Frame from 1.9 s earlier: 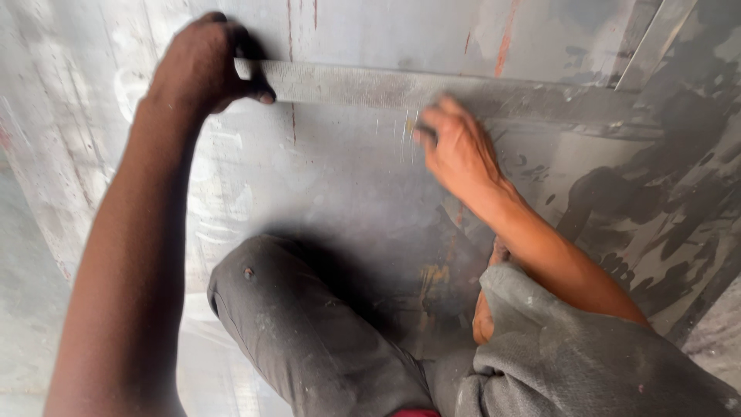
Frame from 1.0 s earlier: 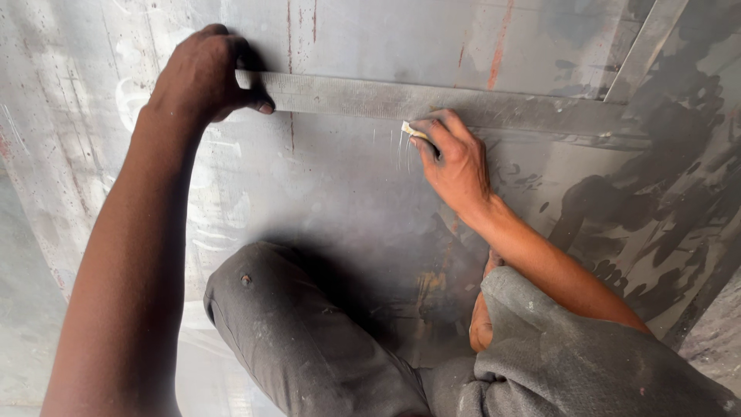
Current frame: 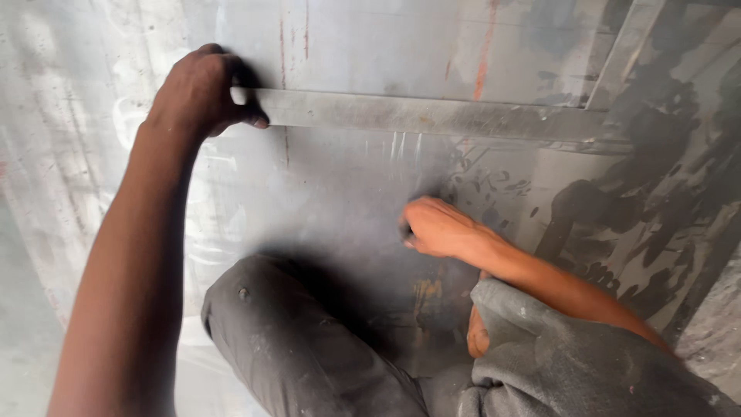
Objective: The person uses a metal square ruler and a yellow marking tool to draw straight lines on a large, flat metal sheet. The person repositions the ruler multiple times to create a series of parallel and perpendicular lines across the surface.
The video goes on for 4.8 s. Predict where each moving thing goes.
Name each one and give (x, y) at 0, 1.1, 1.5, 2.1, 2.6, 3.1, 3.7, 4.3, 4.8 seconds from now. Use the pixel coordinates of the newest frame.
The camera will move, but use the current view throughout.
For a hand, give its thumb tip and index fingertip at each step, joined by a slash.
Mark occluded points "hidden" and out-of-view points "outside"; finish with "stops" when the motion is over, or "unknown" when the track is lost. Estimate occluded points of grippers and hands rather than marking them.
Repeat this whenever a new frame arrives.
small yellow marking tool: (406, 235) (413, 147) (409, 152) (416, 161) (398, 138) (396, 171) (388, 141) (383, 162) outside
right hand: (401, 207)/(401, 202) (406, 157)/(409, 143) (401, 180)/(401, 174) (415, 169)/(413, 153) (398, 147)/(399, 136) (398, 188)/(397, 180) (383, 149)/(384, 135) (388, 188)/(389, 181) (509, 5)/outside

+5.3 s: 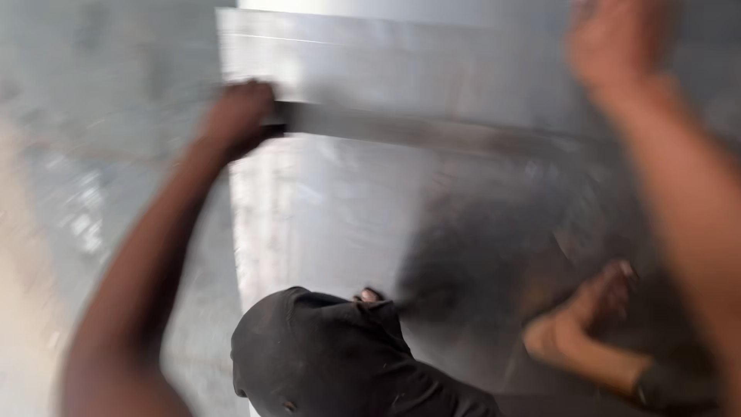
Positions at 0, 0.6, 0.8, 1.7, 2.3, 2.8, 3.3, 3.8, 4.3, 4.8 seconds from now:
L-shaped metal square ruler: (434, 134) (369, 137) (363, 138) (365, 139) (365, 135) (367, 129) (328, 182) (319, 201) (324, 188) (326, 186)
small yellow marking tool: (547, 125) (467, 182) (464, 181) (465, 182) (475, 181) (478, 179) (414, 127) (339, 65) (337, 103) (338, 99)
left hand: (290, 133)/(275, 109) (228, 138)/(217, 115) (232, 138)/(221, 121) (236, 140)/(236, 110) (241, 132)/(230, 114) (246, 125)/(232, 109) (247, 263)/(231, 253) (307, 314)/(284, 320) (335, 290)/(314, 291) (331, 284)/(311, 284)
right hand: (565, 104)/(584, 86) (470, 186)/(472, 183) (469, 186)/(471, 184) (460, 183)/(482, 165) (472, 181)/(482, 184) (474, 179)/(493, 170) (414, 130)/(423, 109) (346, 70)/(346, 61) (341, 102)/(341, 95) (340, 100)/(343, 99)

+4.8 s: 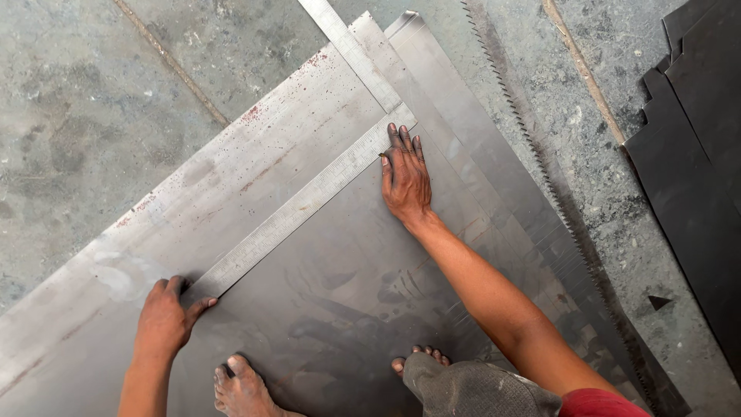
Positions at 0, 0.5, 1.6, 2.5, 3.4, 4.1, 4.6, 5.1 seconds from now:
L-shaped metal square ruler: (301, 206) (295, 205) (274, 229) (209, 278) (52, 410) (88, 385) (70, 400) (74, 398)
small yellow marking tool: (382, 155) hidden (165, 343) hidden (143, 377) (151, 395) (84, 414) outside
left hand: (214, 299)/(183, 283) (212, 293)/(182, 277) (197, 274)/(187, 275) (157, 310)/(138, 300) outside outside outside outside
right hand: (386, 158)/(384, 158) (385, 158)/(389, 137) (169, 348)/(165, 339) (206, 338)/(196, 327) (147, 377)/(150, 375) (159, 400)/(148, 394) (89, 416)/(78, 412) outside

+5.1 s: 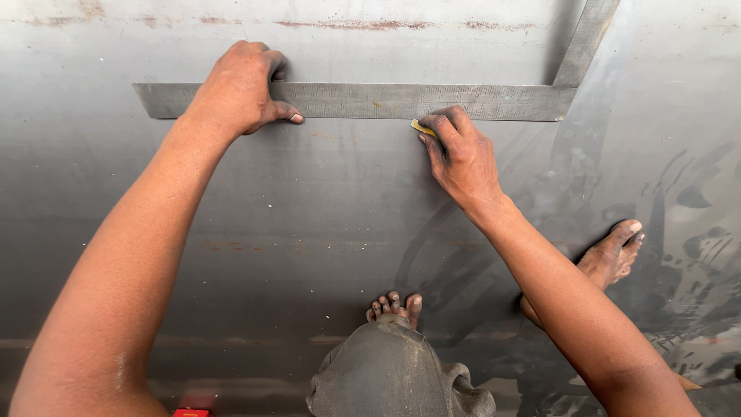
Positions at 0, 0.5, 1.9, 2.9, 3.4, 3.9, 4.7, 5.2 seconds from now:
L-shaped metal square ruler: (376, 101) (375, 101) (377, 100) (379, 101) (380, 101) (381, 99) (382, 99) (361, 98)
small yellow marking tool: (424, 129) (415, 124) (427, 153) (442, 179) (413, 145) (389, 126) (390, 125) (416, 126)
left hand: (299, 126)/(275, 77) (300, 127)/(275, 76) (300, 126)/(277, 76) (303, 127)/(272, 82) (302, 124)/(272, 82) (302, 124)/(272, 82) (301, 126)/(271, 84) (325, 111)/(295, 76)
right hand: (422, 137)/(422, 125) (423, 132)/(422, 130) (427, 170)/(422, 160) (442, 190)/(440, 176) (412, 152)/(412, 140) (392, 133)/(392, 126) (391, 131)/(391, 126) (385, 197)/(376, 190)

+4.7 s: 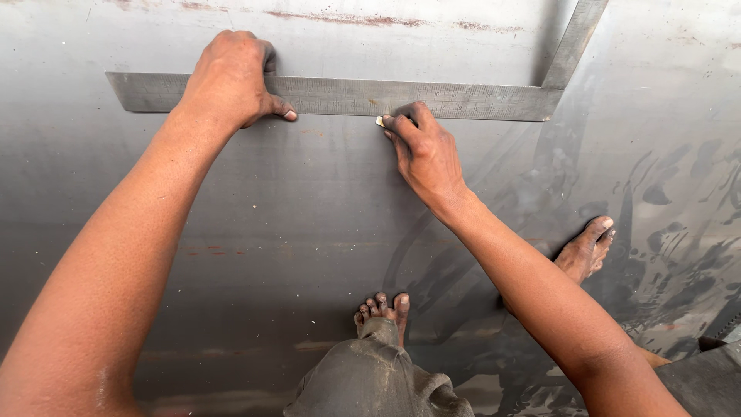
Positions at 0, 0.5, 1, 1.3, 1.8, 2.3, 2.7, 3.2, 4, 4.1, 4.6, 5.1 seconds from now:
L-shaped metal square ruler: (373, 97) (350, 96) (409, 91) (447, 87) (381, 97) (380, 100) (376, 98) (377, 97) (378, 99) (378, 96) (378, 104) (236, 75)
small yellow marking tool: (383, 123) (409, 124) (433, 125) (447, 125) (398, 125) (421, 149) (439, 167) (371, 128) (376, 130) (372, 126) (375, 246) hidden
left hand: (289, 123)/(256, 78) (313, 108)/(282, 71) unknown
right hand: (385, 129)/(385, 123) (376, 196)/(367, 189) (395, 162)/(384, 139) (456, 134)/(452, 118) (396, 132)/(397, 122) (405, 197)/(400, 191) (432, 170)/(431, 156) (371, 134)/(371, 122) (377, 138)/(375, 126) (372, 132)/(370, 122) (377, 223)/(379, 216) (382, 73)/(390, 63)

